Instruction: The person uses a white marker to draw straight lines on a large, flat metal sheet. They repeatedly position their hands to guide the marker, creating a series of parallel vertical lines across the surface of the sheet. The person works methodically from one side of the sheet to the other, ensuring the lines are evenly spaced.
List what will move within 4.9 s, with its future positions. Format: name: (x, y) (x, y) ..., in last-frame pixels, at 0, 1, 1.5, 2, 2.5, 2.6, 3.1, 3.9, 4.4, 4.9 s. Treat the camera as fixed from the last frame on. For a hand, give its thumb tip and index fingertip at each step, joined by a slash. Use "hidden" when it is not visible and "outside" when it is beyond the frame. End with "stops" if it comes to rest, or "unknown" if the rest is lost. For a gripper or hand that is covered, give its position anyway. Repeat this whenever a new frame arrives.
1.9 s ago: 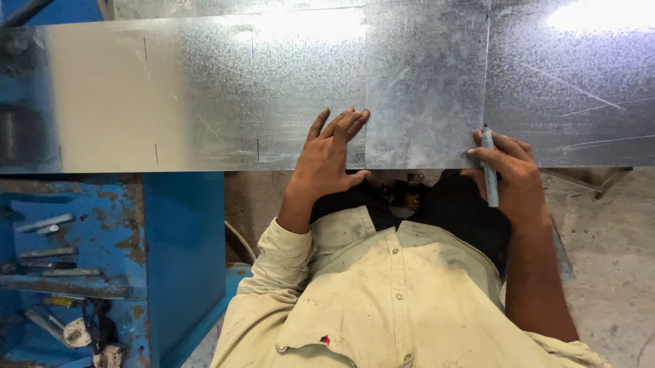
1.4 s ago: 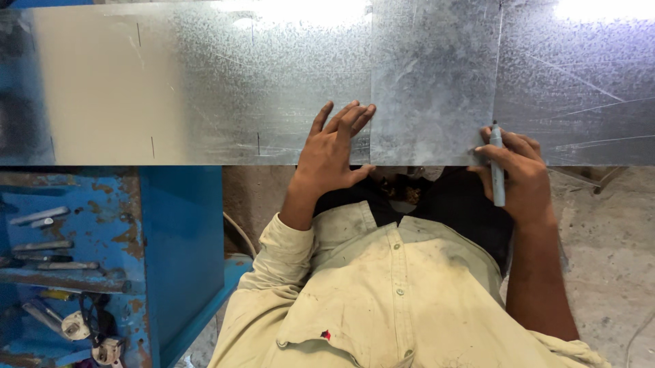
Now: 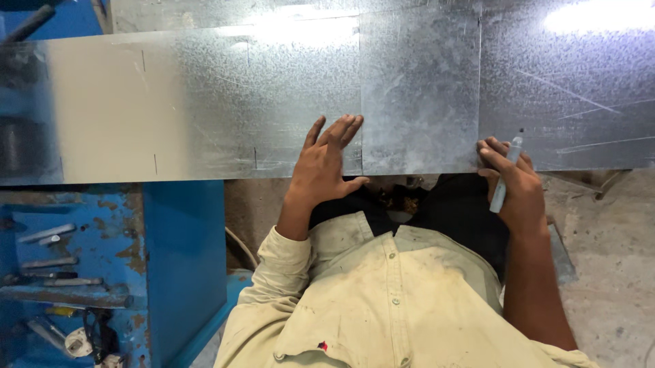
white marker pen: (507, 173) (504, 185) (502, 190) (501, 187) (581, 116) (562, 78) (517, 37) (510, 48) (509, 45) (505, 41)
small rectangular metal template: (421, 91) (447, 96) (434, 100) (441, 96) (446, 95) (439, 99) (430, 88) (426, 89) stops
left hand: (368, 179)/(351, 116) (368, 182)/(373, 137) (361, 183)/(369, 139) (363, 179)/(369, 137) (378, 172)/(367, 116) (399, 160)/(384, 105) (446, 118)/(433, 70) (446, 113)/(432, 66) unknown
right hand: (488, 169)/(487, 151) (480, 183)/(481, 173) (476, 180)/(480, 177) (477, 182)/(477, 174) (601, 103)/(567, 86) (554, 54)/(538, 55) (504, 20)/(505, 33) (501, 34)/(502, 45) (496, 25)/(498, 36) (493, 24)/(496, 28)

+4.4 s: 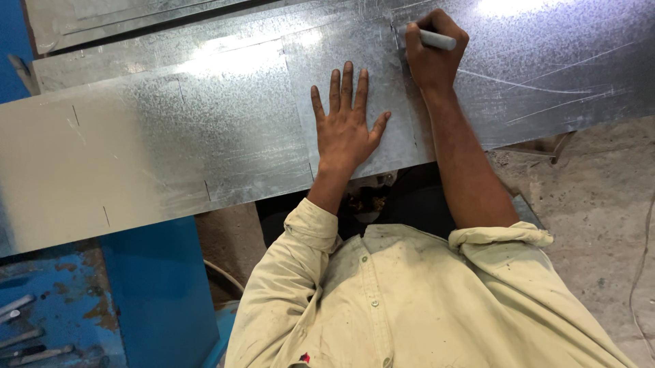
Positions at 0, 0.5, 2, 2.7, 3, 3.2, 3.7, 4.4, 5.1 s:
white marker pen: (429, 38) (423, 36) (460, 162) (490, 127) (501, 114) (509, 106) (482, 134) (428, 148) (432, 163)
small rectangular metal template: (352, 99) (351, 98) (356, 98) (304, 140) (304, 140) (304, 140) (304, 140) (304, 140) (375, 117)
long galvanized metal sheet: (268, 122) (268, 122) (268, 122) (268, 122) (253, 126) (264, 137) (254, 128) (286, 116) (286, 116)
right hand: (413, 22)/(417, 32) (409, 22)/(412, 25) (444, 144)/(439, 146) unknown

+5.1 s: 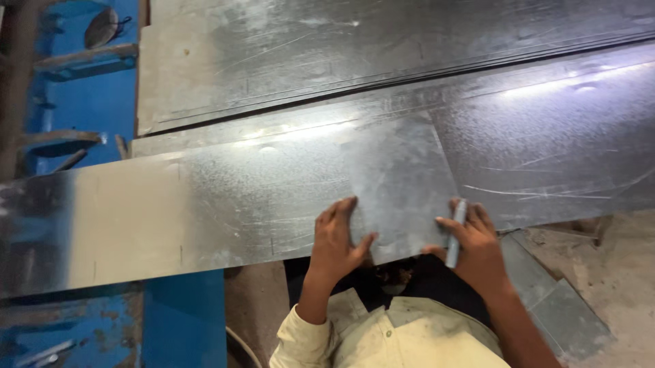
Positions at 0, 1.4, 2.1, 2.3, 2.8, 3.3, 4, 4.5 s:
white marker pen: (456, 233) (474, 237) (470, 230) (472, 231) (474, 233) (493, 240) (489, 240) (488, 238)
small rectangular metal template: (401, 187) (399, 177) (395, 171) (395, 171) (397, 169) stops
left hand: (374, 233)/(348, 196) (367, 253)/(348, 207) (365, 248)/(348, 206) (364, 249)/(347, 207) (365, 245)/(348, 209) (362, 245)/(349, 209) (363, 243)/(350, 206) (361, 242)/(343, 207)
right hand: (423, 247)/(438, 216) (444, 243)/(457, 221) (437, 241)/(453, 219) (437, 240)/(453, 222) (435, 238)/(454, 225) (468, 236)/(470, 226) (461, 235)/(464, 230) (461, 232)/(464, 230)

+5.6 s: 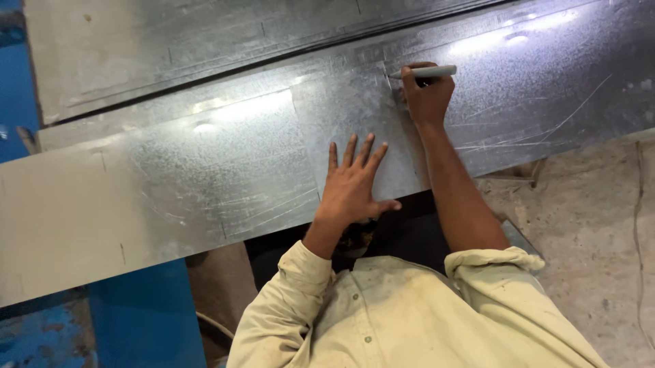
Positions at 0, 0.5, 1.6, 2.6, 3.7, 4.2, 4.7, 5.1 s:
white marker pen: (425, 73) (414, 73) (456, 178) hidden (463, 196) (411, 197) (418, 197) (428, 210)
small rectangular metal template: (357, 138) (354, 137) (355, 133) (363, 142) (363, 142) (266, 171) (366, 145) (371, 146)
long galvanized metal sheet: (278, 158) (278, 158) (278, 158) hidden (336, 152) (276, 153) stops
left hand: (395, 208)/(381, 141) (385, 203)/(383, 146) (393, 203)/(388, 146) (316, 237)/(319, 236) (206, 257)/(223, 263) (252, 176)/(214, 178) (356, 211)/(326, 177) (337, 228)/(315, 182)
right hand: (404, 67)/(406, 70) (396, 68)/(398, 66) (438, 168)/(438, 163) unknown

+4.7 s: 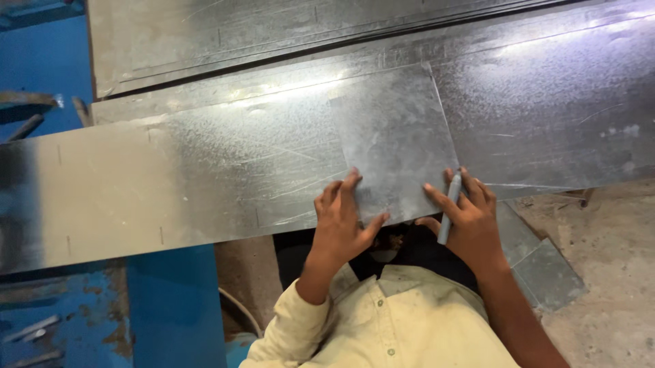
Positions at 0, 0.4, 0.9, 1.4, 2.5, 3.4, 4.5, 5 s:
white marker pen: (449, 206) (458, 221) (456, 208) (456, 206) (476, 201) (481, 202) (481, 199) (526, 172)
small rectangular metal template: (397, 146) (402, 147) (399, 132) (398, 130) (388, 131) stops
left hand: (382, 214)/(354, 176) (361, 230)/(343, 181) (359, 223)/(339, 176) (356, 218)/(336, 174) (350, 221)/(332, 179) (349, 217)/(328, 178) (352, 210)/(332, 179) (347, 202)/(314, 164)
right hand: (421, 219)/(430, 185) (440, 208)/(440, 200) (431, 203)/(435, 189) (427, 204)/(433, 187) (443, 203)/(451, 185) (456, 197)/(455, 190) (457, 194)/(457, 187) (522, 165)/(505, 148)

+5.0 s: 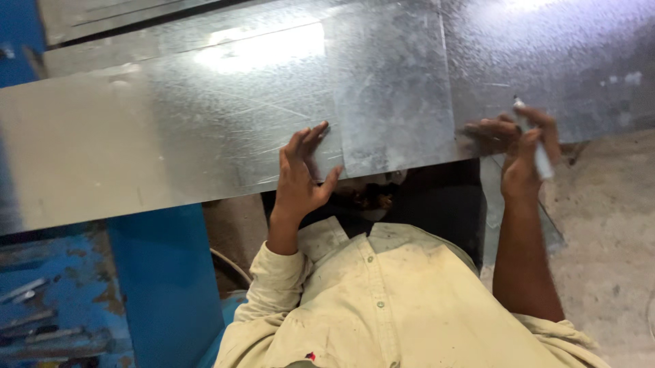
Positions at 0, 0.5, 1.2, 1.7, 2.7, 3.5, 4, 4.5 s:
white marker pen: (533, 138) (472, 31) (460, 31) (490, 60) (491, 163) (499, 145) (503, 136) (445, 167)
small rectangular metal template: (389, 91) (395, 86) (381, 77) (384, 81) (395, 80) (252, 109) stops
long galvanized metal sheet: (299, 104) (299, 104) (299, 104) (299, 104) (299, 104) (260, 120) (254, 126) (349, 99)
left hand: (344, 169)/(309, 127) (417, 141)/(399, 91) (424, 154)/(401, 90) (427, 153)/(404, 88) (430, 151)/(405, 85) (303, 175)/(316, 195) (231, 195)/(247, 208) (255, 164)/(227, 157)
right hand: (531, 131)/(513, 113) (460, 18)/(463, 15) (443, 23)/(445, 23) (468, 49)/(468, 48) (470, 149)/(469, 147) unknown

